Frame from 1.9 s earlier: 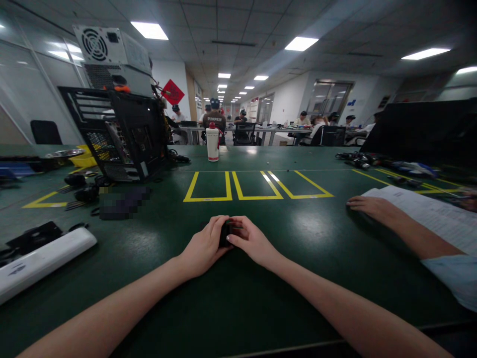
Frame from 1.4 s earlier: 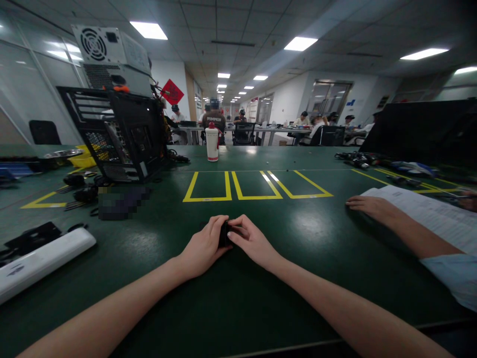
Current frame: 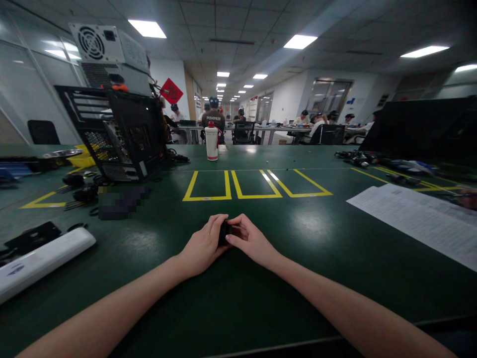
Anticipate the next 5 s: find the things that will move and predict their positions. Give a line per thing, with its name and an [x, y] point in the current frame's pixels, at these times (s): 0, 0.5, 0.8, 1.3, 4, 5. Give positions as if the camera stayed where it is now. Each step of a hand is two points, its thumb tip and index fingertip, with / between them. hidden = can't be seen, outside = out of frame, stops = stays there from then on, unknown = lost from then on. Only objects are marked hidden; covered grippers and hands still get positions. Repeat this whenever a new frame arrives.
black cylindrical body: [222, 234] [223, 234] [222, 232] [212, 220] hidden [232, 215]
black round cap: [229, 231] [233, 233] [234, 230] [244, 236] hidden [237, 213]
left hand: [227, 244]/[230, 218] [225, 245]/[229, 219] [227, 241]/[227, 215] [222, 229]/[216, 208] unknown
right hand: [229, 239]/[229, 227] [231, 245]/[232, 228] [232, 240]/[232, 221] [233, 244]/[236, 220] [281, 263]/[276, 247] [240, 214]/[238, 208]

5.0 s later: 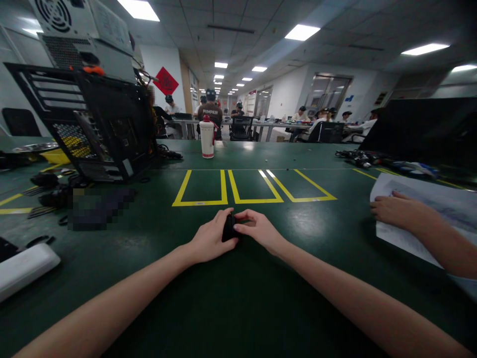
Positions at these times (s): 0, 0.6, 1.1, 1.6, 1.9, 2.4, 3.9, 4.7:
black cylindrical body: [227, 228] [229, 240] stops
black round cap: [234, 226] [236, 236] [236, 237] stops
left hand: [237, 239]/[236, 209] [235, 255]/[238, 222] [233, 256]/[238, 224] stops
right hand: [237, 227]/[235, 219] [239, 239]/[238, 228] [238, 249]/[237, 230] [239, 243]/[238, 229] [240, 251]/[240, 233] [240, 251]/[239, 234] [240, 243]/[239, 233] [239, 252]/[239, 234]

